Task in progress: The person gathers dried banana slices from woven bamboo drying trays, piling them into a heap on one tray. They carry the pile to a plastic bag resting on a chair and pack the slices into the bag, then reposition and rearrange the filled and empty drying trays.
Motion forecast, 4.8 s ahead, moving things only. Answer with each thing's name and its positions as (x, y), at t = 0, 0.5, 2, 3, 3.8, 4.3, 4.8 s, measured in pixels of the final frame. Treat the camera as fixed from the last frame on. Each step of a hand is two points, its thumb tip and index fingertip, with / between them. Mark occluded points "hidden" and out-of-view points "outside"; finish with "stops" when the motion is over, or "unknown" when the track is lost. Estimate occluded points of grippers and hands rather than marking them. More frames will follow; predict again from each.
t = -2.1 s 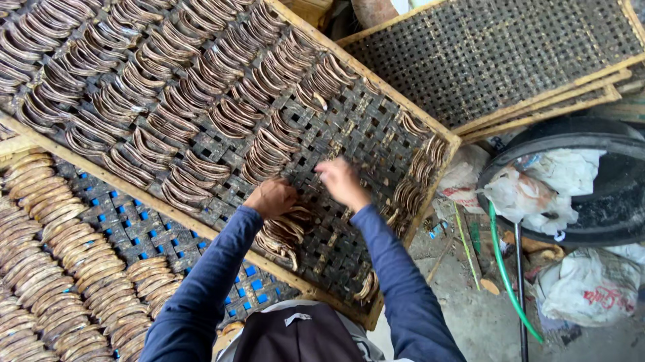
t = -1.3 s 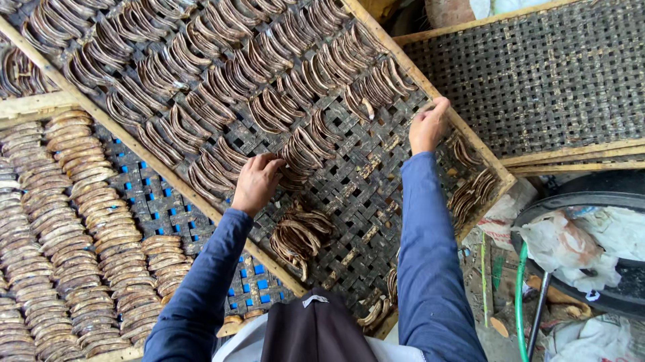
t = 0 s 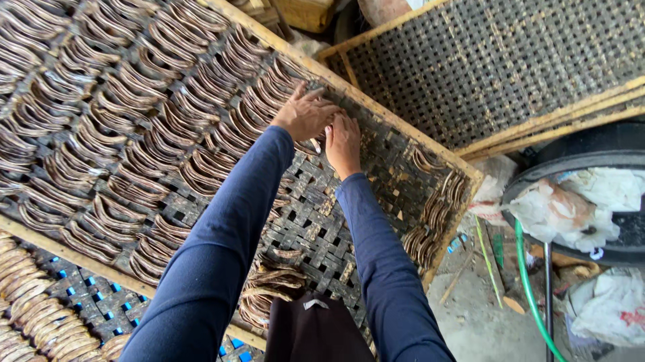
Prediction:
bunch of dried banana slices: (322, 126) (313, 132) (250, 218) (297, 241) hidden hidden hidden
small bunch of dried banana slices: (425, 161) (425, 161) (425, 161) (425, 161) (425, 161) (430, 171) (419, 184)
small bunch of dried banana slices: (453, 187) (453, 187) (453, 187) (453, 187) (445, 188) (468, 194) (432, 197)
left hand: (327, 124)/(335, 109) (309, 132)/(321, 113) (241, 221)/(252, 202) (298, 262)/(296, 219) (316, 229)/(317, 214) (414, 170)/(433, 150) (405, 179)/(418, 164)
right hand: (327, 124)/(333, 114) (309, 142)/(321, 128) (254, 225)/(253, 211) (320, 249)/(320, 223) (431, 176)/(454, 177) (464, 195)/(465, 193) (421, 202)/(435, 203)

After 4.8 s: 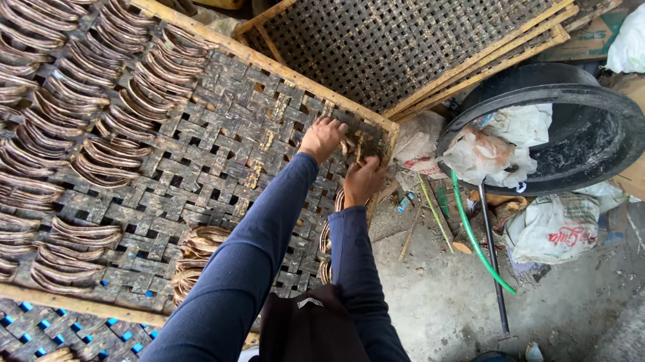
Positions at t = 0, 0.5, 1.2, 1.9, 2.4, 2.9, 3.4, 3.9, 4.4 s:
small bunch of dried banana slices: (346, 141) (292, 170) (201, 229) (198, 236) (196, 231) hidden hidden hidden hidden
small bunch of dried banana slices: (363, 153) (372, 166) (223, 220) (205, 243) hidden hidden hidden hidden hidden
left hand: (337, 140)/(347, 123) (275, 173)/(284, 160) (223, 213)/(212, 184) (212, 235)/(206, 223) (206, 233)/(203, 225) (200, 238)/(201, 223) (190, 250)/(185, 241) (180, 266)/(177, 257) (164, 277)/(162, 269)
right hand: (357, 161)/(370, 160) (370, 163)/(375, 155) (243, 205)/(240, 180) (237, 226)/(228, 203) (230, 216)/(224, 208) (234, 222)/(229, 217) (336, 181)/(369, 176) (339, 182)/(358, 176) (358, 185)/(366, 173)

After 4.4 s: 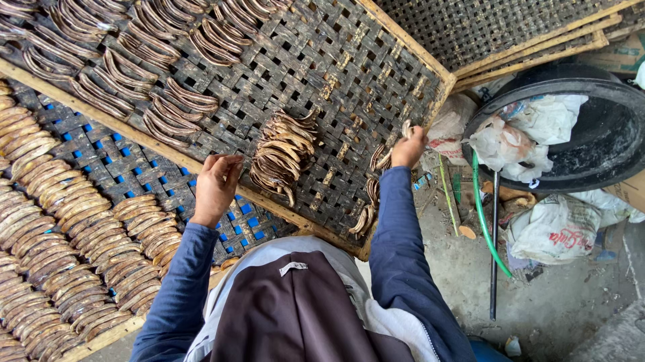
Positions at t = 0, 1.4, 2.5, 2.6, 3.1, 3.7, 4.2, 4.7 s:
small bunch of dried banana slices: (380, 159) (384, 154) (396, 153) (405, 157) (288, 148) hidden hidden hidden
left hand: (240, 164)/(239, 158) (270, 164)/(262, 150) (260, 173)/(260, 167) (260, 173)/(260, 168) (277, 160)/(279, 152) (271, 165)/(268, 152) (282, 156)/(276, 154) (246, 161)/(237, 169)
right hand: (405, 135)/(416, 124) (377, 148)/(400, 145) (393, 151)/(398, 145) (402, 153)/(408, 145) (297, 158)/(294, 139) (418, 171)/(424, 165) (414, 196)/(420, 184) (383, 188)/(395, 184)

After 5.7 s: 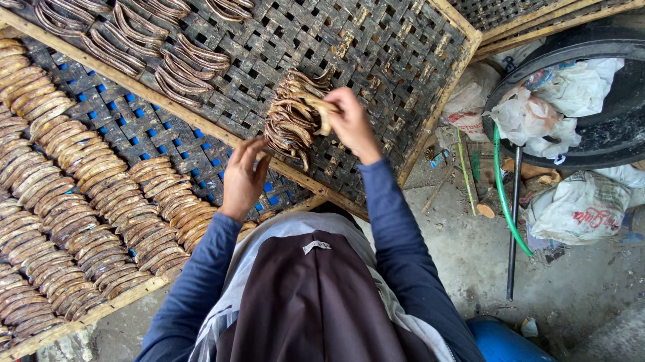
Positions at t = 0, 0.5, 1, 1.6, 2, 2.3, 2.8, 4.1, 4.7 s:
small bunch of dried banana slices: (381, 185) (381, 185) (378, 188) (335, 116) (275, 80) hidden hidden hidden hidden
bunch of dried banana slices: (192, 70) (192, 70) (192, 70) (192, 70) (192, 70) (192, 70) (192, 70) (195, 73) (183, 97)
left hand: (268, 157)/(265, 140) (293, 128)/(286, 97) (283, 177)/(284, 170) (294, 151)/(296, 142) (211, 149)/(256, 131) (217, 152)/(263, 138) (209, 180)/(202, 167) (204, 102)/(220, 50) (186, 104)/(191, 93)
right hand: (325, 110)/(326, 103) (384, 126)/(380, 118) (371, 192)/(380, 186) (340, 114)/(337, 103) (294, 98)/(288, 73) (263, 152)/(256, 140) (353, 120)/(360, 99) (213, 103)/(221, 72) (205, 107)/(205, 103)

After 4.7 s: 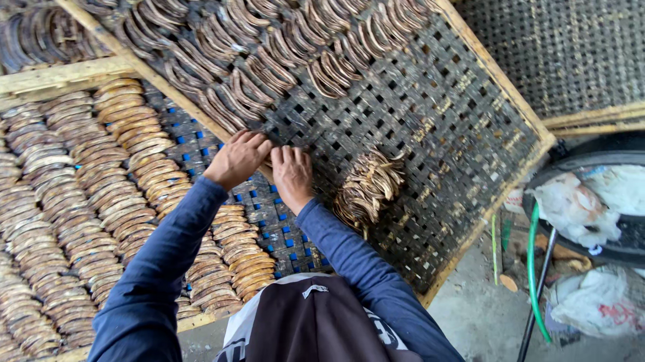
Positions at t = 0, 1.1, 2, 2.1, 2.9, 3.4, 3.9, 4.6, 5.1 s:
bunch of dried banana slices: (365, 43) (365, 43) (365, 43) (359, 44) (336, 58) (314, 67) (309, 98) (371, 158) hidden
left hand: (262, 155)/(268, 145) (325, 107)/(317, 76) (317, 123)/(309, 90) (318, 122)/(310, 88) (324, 115)/(316, 82) (316, 114)/(304, 86) (283, 123)/(264, 111) (354, 168)/(351, 153) (223, 103)/(202, 87)
right hand: (278, 159)/(279, 155) (421, 66)/(428, 54) (387, 13)/(407, 8) (381, 15)/(398, 11) (349, 51)/(358, 40) (311, 76)/(330, 60) (314, 100)/(314, 90) (368, 152)/(397, 127) (397, 58)/(406, 38)

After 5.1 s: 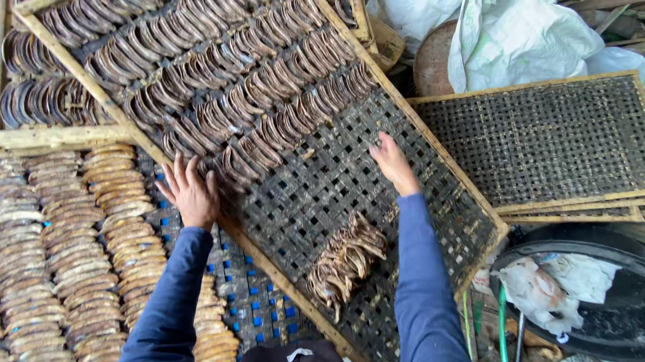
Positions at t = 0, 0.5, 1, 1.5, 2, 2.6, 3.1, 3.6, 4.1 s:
bunch of dried banana slices: (292, 126) (292, 126) (283, 128) (279, 132) (270, 132) (250, 149) (345, 202) (360, 240) hidden
left hand: (213, 174)/(195, 158) (206, 183)/(193, 183) (243, 185)/(229, 164) (246, 159)/(223, 154) (266, 154)/(244, 138) (226, 144)/(252, 139) (315, 183)/(338, 187) (320, 216)/(317, 212) (200, 162)/(156, 155)
right hand: (371, 150)/(380, 134) (346, 83)/(368, 76) (336, 94)/(346, 90) (316, 113)/(330, 104) (273, 131)/(300, 104) (250, 159)/(264, 136) (343, 205)/(354, 185) (326, 262)/(357, 228) (370, 195)/(377, 169)

